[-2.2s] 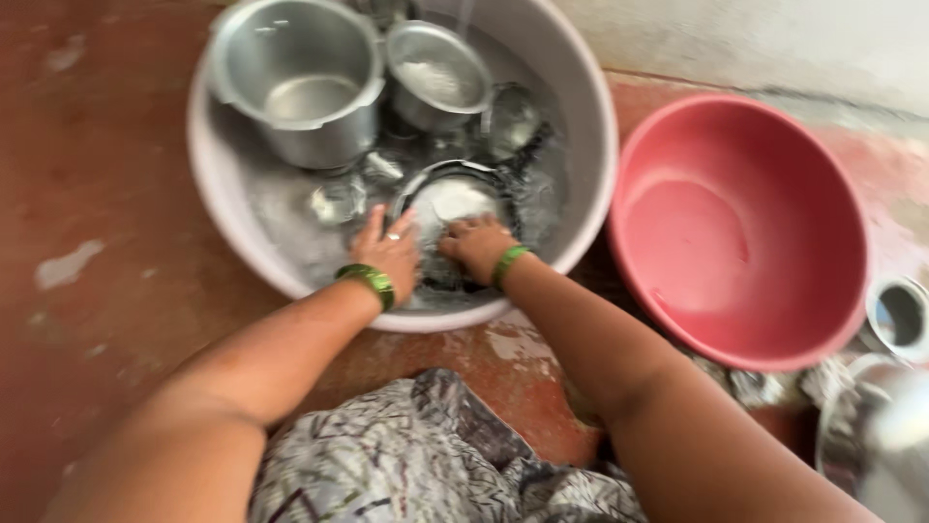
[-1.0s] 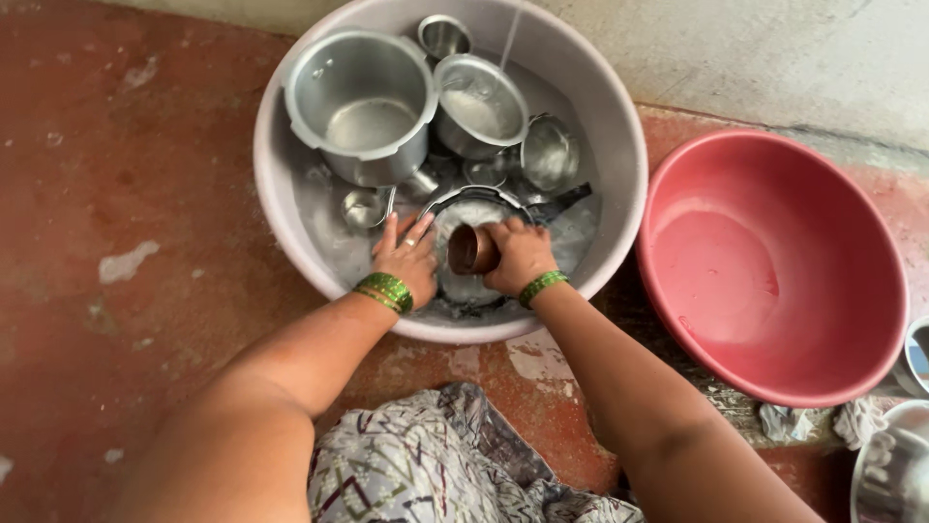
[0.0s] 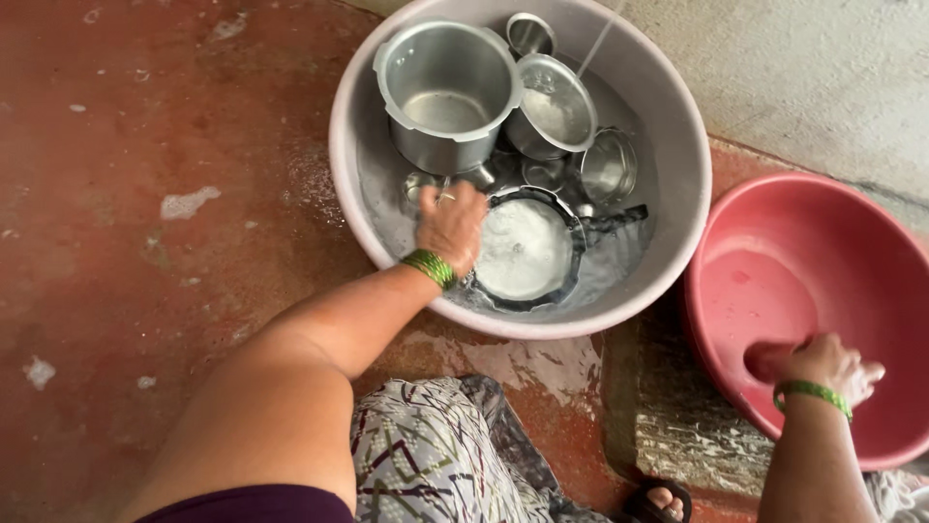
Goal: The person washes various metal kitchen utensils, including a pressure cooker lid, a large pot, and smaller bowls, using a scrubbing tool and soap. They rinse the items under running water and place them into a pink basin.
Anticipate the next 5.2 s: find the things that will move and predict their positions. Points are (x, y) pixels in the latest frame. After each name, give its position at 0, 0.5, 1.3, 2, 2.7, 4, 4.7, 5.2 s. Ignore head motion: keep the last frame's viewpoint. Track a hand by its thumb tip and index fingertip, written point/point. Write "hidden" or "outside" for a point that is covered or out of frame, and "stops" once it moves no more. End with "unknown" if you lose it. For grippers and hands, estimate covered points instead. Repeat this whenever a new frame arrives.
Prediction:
small steel mug: (421, 190) (428, 196) (520, 286) (538, 244) (505, 280) (527, 240) (552, 260) (524, 259)
left hand: (474, 219)/(480, 211) (450, 215)/(420, 210) (517, 259)/(493, 234) (538, 211)/(535, 232) (505, 246)/(493, 254) (516, 172)/(521, 228) (578, 232)/(541, 252) (525, 200)/(532, 230)
right hand: (767, 365)/(809, 356) (727, 304)/(753, 289) (537, 280)/(542, 284) (505, 272)/(498, 258) (538, 241)/(534, 246) (519, 239)/(533, 241) (560, 204)/(538, 233) (533, 225)/(531, 216)

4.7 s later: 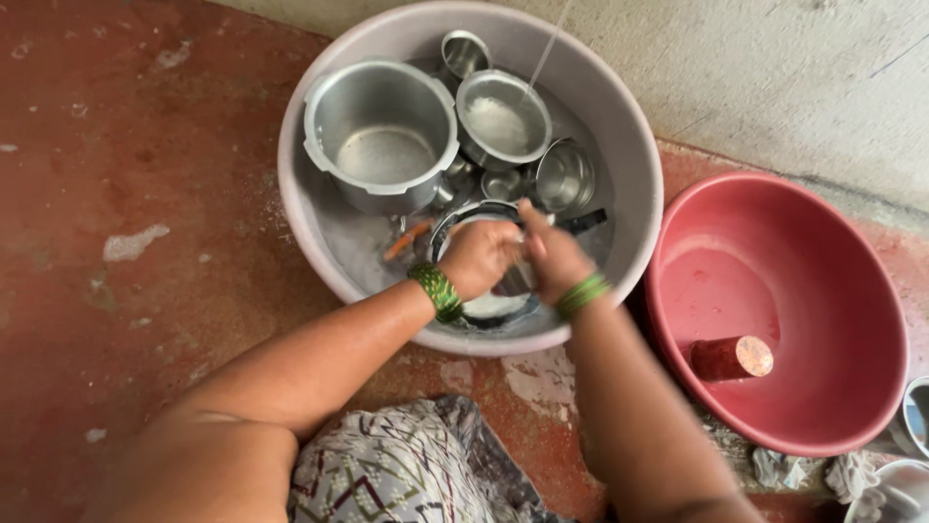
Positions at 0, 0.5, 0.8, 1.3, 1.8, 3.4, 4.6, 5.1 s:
small steel mug: (515, 270) (487, 270) (487, 267) (482, 273) (483, 269) (680, 322) stops
small steel mug: hidden hidden hidden hidden hidden (457, 285) (477, 258) (467, 283)
pressure cooker lid with black handle: (488, 261) (488, 261) (488, 261) (488, 261) (488, 261) (378, 222) (399, 235) (399, 235)
left hand: (539, 242)/(504, 262) (485, 209)/(495, 238) (462, 266)/(459, 262) (432, 295)/(439, 270) (445, 304)/(459, 265) (432, 282)/(438, 283) (469, 221)/(477, 235) (467, 244)/(474, 272)
right hand: (521, 211)/(501, 241) (494, 236)/(492, 225) (488, 288)/(500, 275) (486, 300)/(484, 288) (445, 300)/(434, 262) (495, 297)/(482, 278) (443, 281)/(453, 281) (490, 242)/(469, 258)

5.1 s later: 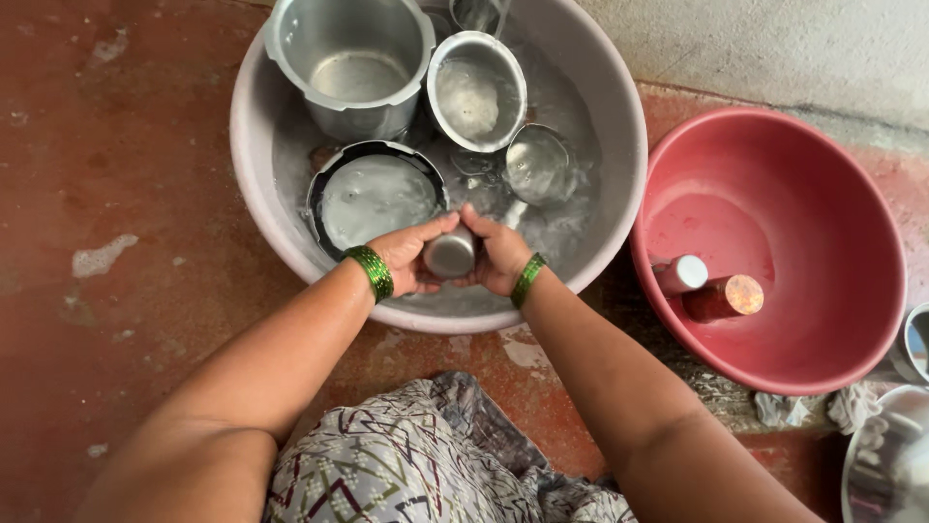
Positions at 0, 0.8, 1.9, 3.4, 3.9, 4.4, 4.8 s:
small steel mug: (450, 254) (439, 254) (658, 240) stops
small steel tumbler: (512, 215) (512, 215) (506, 222) (431, 277) (426, 250) (450, 214) (441, 257)
left hand: (447, 213)/(457, 242) (415, 204)/(438, 225) (437, 269)/(427, 268) (423, 195)/(437, 237) (417, 209)/(436, 231) (445, 181)/(467, 202) (451, 238)/(435, 252)
right hand: (471, 209)/(451, 227) (432, 218)/(444, 216) (521, 206)/(515, 192) (438, 252)/(431, 260) (447, 223)/(442, 220) (461, 206)/(460, 201) (494, 245)/(489, 241)

